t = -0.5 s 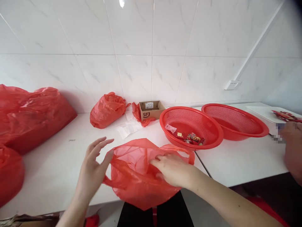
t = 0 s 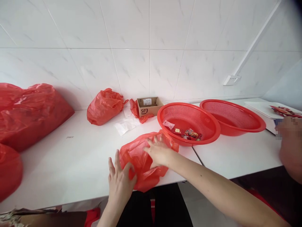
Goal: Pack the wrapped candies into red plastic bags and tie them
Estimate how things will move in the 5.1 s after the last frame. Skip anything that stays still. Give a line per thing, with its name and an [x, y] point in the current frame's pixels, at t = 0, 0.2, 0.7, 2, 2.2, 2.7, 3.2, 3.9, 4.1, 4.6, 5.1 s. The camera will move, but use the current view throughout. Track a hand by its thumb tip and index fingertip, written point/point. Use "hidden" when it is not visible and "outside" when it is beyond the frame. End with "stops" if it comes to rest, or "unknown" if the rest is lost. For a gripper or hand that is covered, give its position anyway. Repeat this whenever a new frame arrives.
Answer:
red plastic bag: [144, 161] [139, 163] [150, 158] [158, 162] [160, 163] [163, 165] [161, 164] [161, 167] [157, 168] [160, 166] [157, 168]
pink wrapped candy: [169, 125] [169, 125] [169, 125] [166, 141] [165, 168] [165, 168] [165, 168] [165, 168] [165, 168] [165, 168] hidden
handful of wrapped candies: [191, 134] [191, 134] [191, 134] [191, 134] [191, 134] [191, 134] [186, 134] [172, 134] [166, 146] stops
left hand: [130, 171]/[131, 169] [110, 179]/[121, 165] [144, 161]/[145, 158] [140, 153]/[139, 143] [141, 152]/[139, 142] [143, 153]/[140, 145] [143, 153]/[140, 144] [142, 153]/[138, 144] [141, 155]/[136, 145] [142, 157]/[137, 146] [141, 154]/[136, 144]
right hand: [154, 169]/[144, 150] [158, 170]/[149, 146] [155, 161]/[153, 158] [165, 136]/[162, 134] [169, 132]/[166, 128] [173, 128]/[172, 125] [177, 129]/[176, 126] [173, 138]/[166, 130] [167, 147]/[162, 139] [187, 143]/[183, 141] [156, 144]/[154, 132]

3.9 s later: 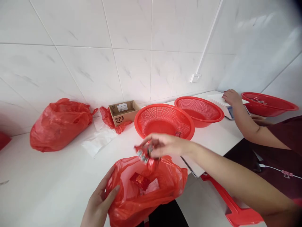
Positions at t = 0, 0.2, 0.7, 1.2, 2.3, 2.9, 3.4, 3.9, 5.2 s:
red plastic bag: [145, 189] [141, 191] [143, 189] [140, 193] [139, 191] [138, 192] [111, 199] [107, 209] [115, 202]
red candy packet with gold print: [140, 180] [140, 180] [140, 180] hidden hidden [136, 188] hidden hidden hidden
handful of wrapped candies: [148, 154] [142, 176] [142, 176] [142, 176] hidden [145, 179] hidden hidden [123, 193]
red and gold wrapped candy: [178, 134] [178, 134] [178, 134] [178, 134] [126, 189] [125, 193] hidden hidden hidden
left hand: [119, 180]/[114, 167] [118, 183]/[112, 168] [118, 188]/[113, 171] [117, 183]/[111, 168] [118, 180]/[110, 167] unknown
right hand: [152, 153]/[144, 144] [148, 163]/[141, 154] [168, 147]/[165, 145] [133, 166]/[130, 150] [125, 181]/[134, 170] [174, 167]/[173, 165] [168, 135]/[170, 130] [165, 119]/[165, 113] [135, 177]/[133, 157]

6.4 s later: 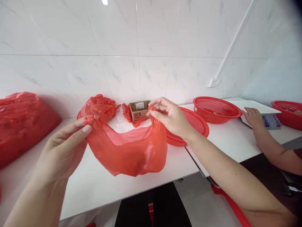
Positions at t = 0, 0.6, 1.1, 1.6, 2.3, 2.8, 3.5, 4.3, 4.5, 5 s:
red plastic bag: [130, 150] [138, 160] [137, 153] [143, 170] [139, 169] [141, 163] [140, 170] [138, 168] [137, 171] [138, 166]
left hand: [90, 126]/[94, 119] [137, 127]/[132, 137] [139, 142]/[137, 146] [132, 140]/[140, 134] [128, 140]/[135, 140] [138, 150]/[139, 143] [128, 173]/[130, 159] [133, 150]/[138, 156] [139, 151]/[134, 159] [137, 142]/[139, 153]
right hand: [155, 109]/[154, 105] [128, 124]/[125, 118] [139, 130]/[136, 130] [141, 138]/[140, 142] [141, 128]/[141, 131] [144, 151]/[144, 139] [150, 153]/[150, 150] [142, 145]/[139, 146] [134, 148]/[135, 151] [142, 139]/[147, 146]

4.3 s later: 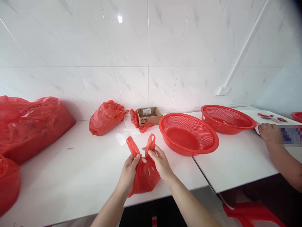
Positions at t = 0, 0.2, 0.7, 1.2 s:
red plastic bag: [144, 174] [144, 177] [145, 171] [147, 168]
left hand: [140, 155]/[144, 162] [146, 156]/[141, 164] [144, 147]/[146, 159] [144, 162]/[146, 157]
right hand: [149, 151]/[145, 151] [142, 153]/[142, 156] [150, 145]/[153, 152] [152, 156]/[145, 148]

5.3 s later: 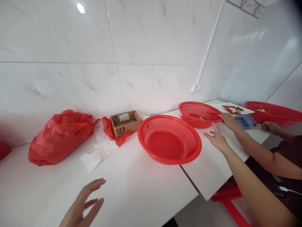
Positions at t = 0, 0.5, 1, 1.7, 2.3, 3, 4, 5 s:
red plastic basket: [169, 139] [169, 139] [177, 132] [201, 118] stops
red plastic basket: [201, 115] hidden hidden [142, 159] [160, 143] stops
red bag stuffed with plastic bags: [61, 137] [61, 137] [61, 137] [61, 137] [61, 137] [59, 137] hidden [22, 154]
left hand: [102, 198]/[103, 182] [139, 167]/[137, 164] [165, 150]/[158, 144] [104, 203]/[113, 198] [77, 202]/[86, 197] [85, 134]/[88, 127] unknown

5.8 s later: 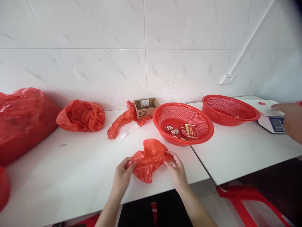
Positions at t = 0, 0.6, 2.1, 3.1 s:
red plastic bag: [150, 160] [154, 167] [140, 159] [156, 180]
left hand: [137, 162]/[138, 161] [145, 176]/[142, 166] [126, 162]/[121, 154] [131, 175]/[133, 165]
right hand: [165, 160]/[166, 153] [179, 163]/[181, 166] [163, 169]/[158, 152] [180, 146]/[176, 140]

